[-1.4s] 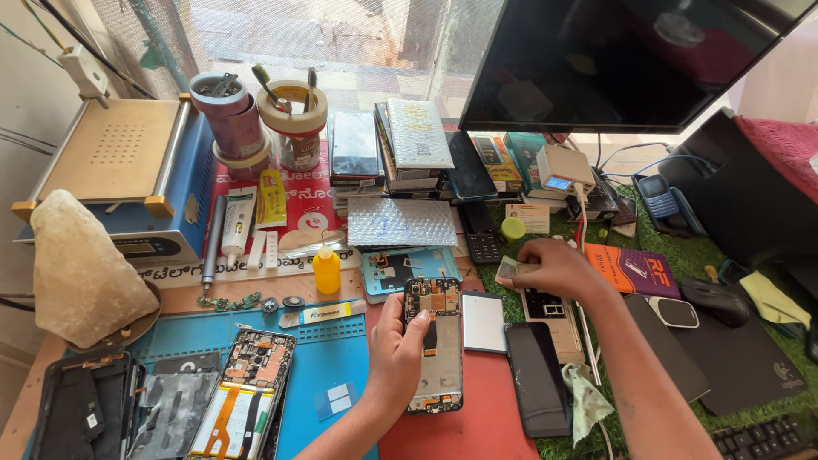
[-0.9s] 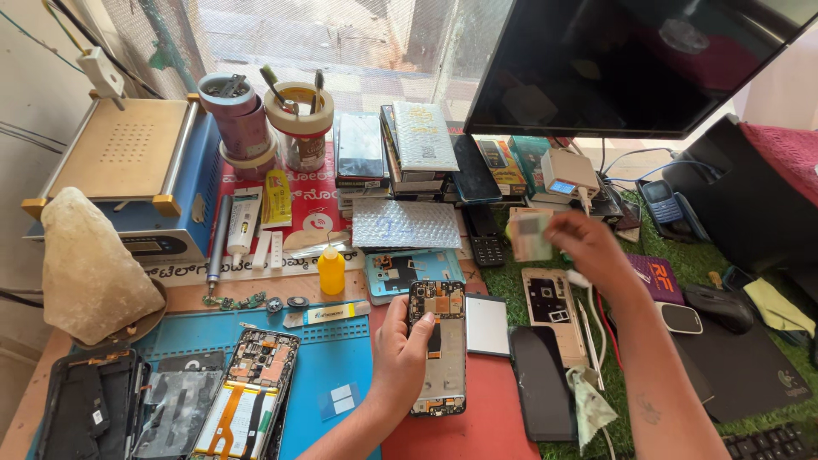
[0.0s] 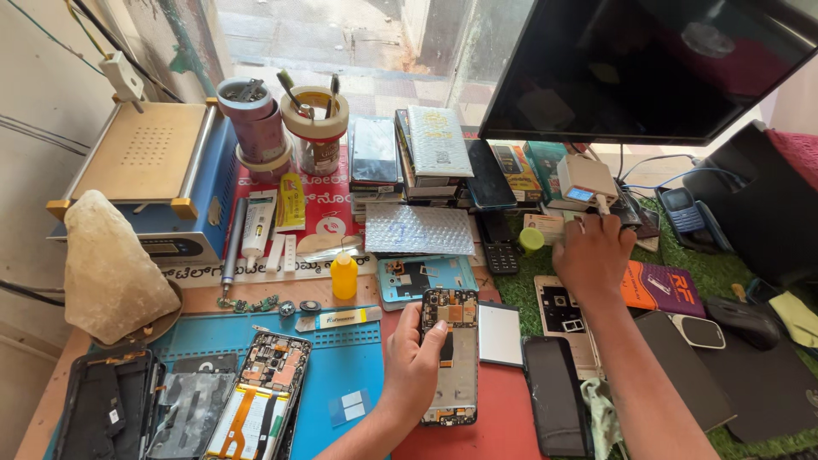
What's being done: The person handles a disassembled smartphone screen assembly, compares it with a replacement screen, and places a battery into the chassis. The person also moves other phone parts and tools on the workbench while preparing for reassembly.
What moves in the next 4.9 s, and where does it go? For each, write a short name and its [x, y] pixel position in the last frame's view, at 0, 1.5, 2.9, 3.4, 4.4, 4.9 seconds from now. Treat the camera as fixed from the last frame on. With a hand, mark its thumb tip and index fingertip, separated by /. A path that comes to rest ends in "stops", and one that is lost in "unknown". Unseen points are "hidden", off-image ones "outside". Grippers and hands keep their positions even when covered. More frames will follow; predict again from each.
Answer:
disassembled smartphone chassis with screen: [449, 356] [452, 358] [508, 434] [519, 439] [516, 438] [516, 448]
gold phone back cover: [566, 322] [566, 322] [563, 269] [449, 291] [425, 280] [434, 282]
left hand: [441, 323]/[445, 317] [444, 324]/[447, 320] [506, 417]/[515, 412] [505, 438]/[520, 429] [504, 434]/[514, 428] [504, 446]/[516, 440]
right hand: [565, 245]/[574, 234] [577, 278]/[582, 264] [584, 252]/[578, 229] [452, 265]/[436, 258] [432, 306]/[435, 279] [435, 327]/[459, 319]

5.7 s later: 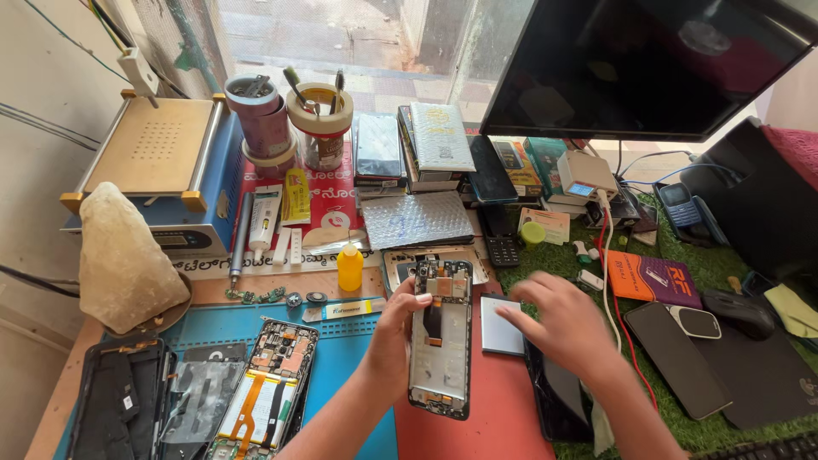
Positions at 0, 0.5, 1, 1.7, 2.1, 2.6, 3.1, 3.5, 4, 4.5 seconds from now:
disassembled smartphone chassis with screen: [440, 339] [452, 346] [452, 344] [460, 341] [472, 346] [428, 316] [429, 316] [431, 314] [439, 319] [442, 320]
black phone screen: [557, 396] [558, 376] [561, 297] [593, 300] stops
white phone battery: [501, 325] [501, 325] [501, 325] [501, 325] [501, 325] [501, 325] [501, 325] [501, 325] [533, 320] [551, 330]
crumpled pale green cloth: [601, 428] [604, 376] [618, 365] [606, 359] stops
left hand: [423, 298]/[434, 283] [438, 305]/[442, 291] [436, 306]/[438, 296] [451, 310]/[452, 296] [463, 322]/[463, 312] [412, 292]/[414, 282] [418, 290]/[413, 276] [428, 295]/[423, 279] [426, 290]/[431, 278] [430, 294]/[434, 278]
right hand: [497, 310]/[518, 301] [544, 409]/[570, 376] [506, 326]/[530, 312] [476, 318]/[466, 302] [477, 321]/[469, 307] [471, 356]/[457, 330] [461, 364]/[450, 320] [460, 361]/[449, 319] [526, 345]/[532, 281] [544, 339]/[550, 295]

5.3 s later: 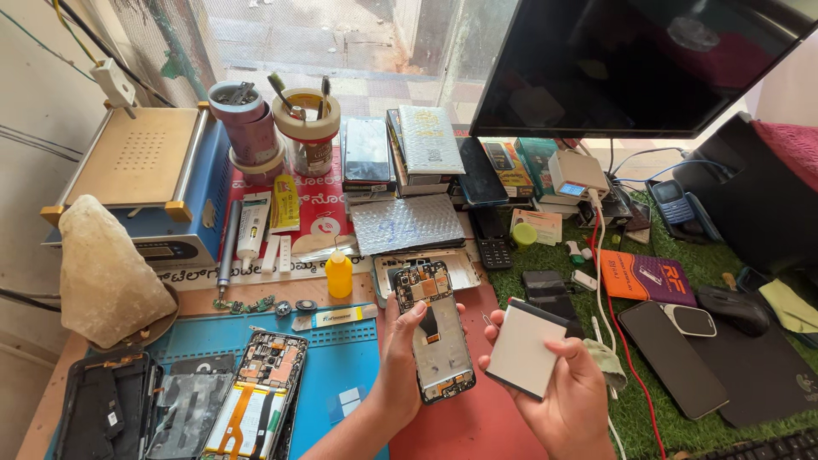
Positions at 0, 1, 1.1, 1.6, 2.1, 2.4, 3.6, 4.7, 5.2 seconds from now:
disassembled smartphone chassis with screen: [432, 332] [434, 323] [435, 324] [433, 329] [436, 331] [443, 335] [452, 342] [453, 343] [431, 323]
white phone battery: [525, 349] [440, 338] [441, 339] [438, 344] [441, 341] [444, 347] [455, 353] [455, 353] [439, 328]
left hand: [420, 306]/[432, 288] [398, 301]/[436, 292] [397, 301]/[439, 294] [392, 295]/[432, 286] [399, 295]/[448, 299] [408, 296]/[449, 294] [437, 309]/[450, 295] [435, 307]/[453, 295] [389, 286]/[443, 285]
right hand: [552, 337]/[516, 304] [421, 346]/[449, 319] [422, 347]/[449, 322] [450, 372]/[444, 330] [449, 370]/[453, 326] [466, 329]/[468, 300] [464, 310]/[470, 272] [470, 311]/[481, 276] [432, 339]/[449, 304]

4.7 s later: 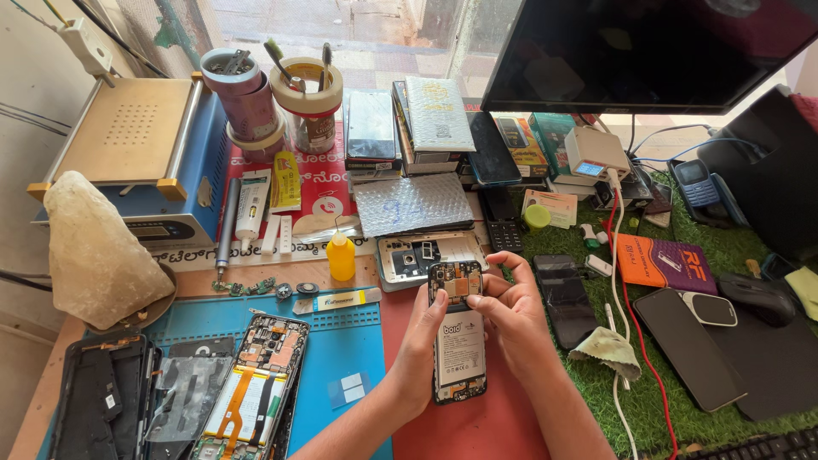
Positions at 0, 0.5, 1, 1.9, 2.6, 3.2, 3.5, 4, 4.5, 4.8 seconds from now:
disassembled smartphone chassis with screen: [459, 332] [435, 312] [436, 295] [465, 319] stops
white phone battery: [460, 345] [443, 318] hidden hidden hidden hidden hidden hidden hidden hidden
left hand: [440, 295]/[460, 282] [392, 273]/[449, 272] [416, 288]/[414, 253] [489, 341]/[448, 263] [493, 348]/[452, 265] stops
right hand: [476, 299]/[489, 262] [436, 329]/[454, 292] [454, 342]/[450, 301] [493, 310]/[479, 309] stops

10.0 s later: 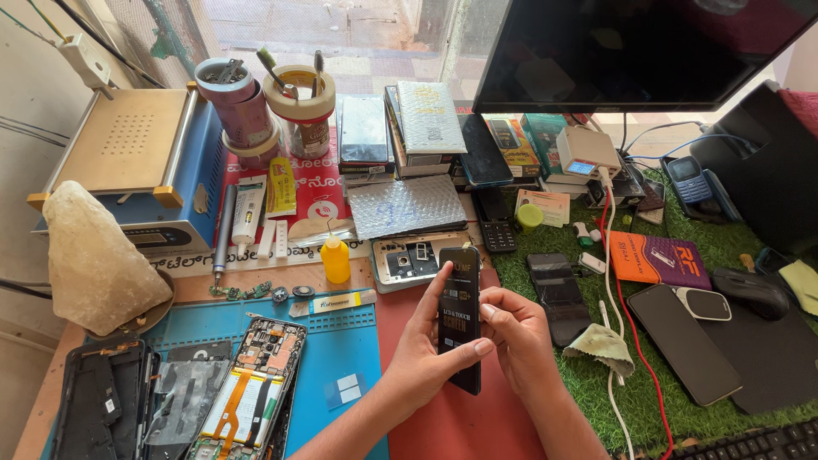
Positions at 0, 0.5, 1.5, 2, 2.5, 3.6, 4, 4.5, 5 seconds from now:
disassembled smartphone chassis with screen: [459, 321] [459, 321] [429, 309] [442, 321] [451, 329] [460, 335] [460, 336] [459, 334] [466, 328]
left hand: [486, 345]/[447, 264] [486, 345]/[445, 265] [404, 283]/[445, 294] [425, 294]/[457, 279] [441, 305]/[453, 272] [462, 320]/[458, 279] [465, 321]/[459, 279] [463, 320]/[458, 277] [473, 350]/[462, 271]
right hand: [488, 308]/[476, 307] [489, 308]/[477, 302] [433, 353]/[437, 311] [431, 342]/[455, 277] [467, 326]/[461, 284] [474, 336]/[475, 298] [475, 335]/[476, 300] [476, 339]/[474, 296] [486, 333]/[483, 292]

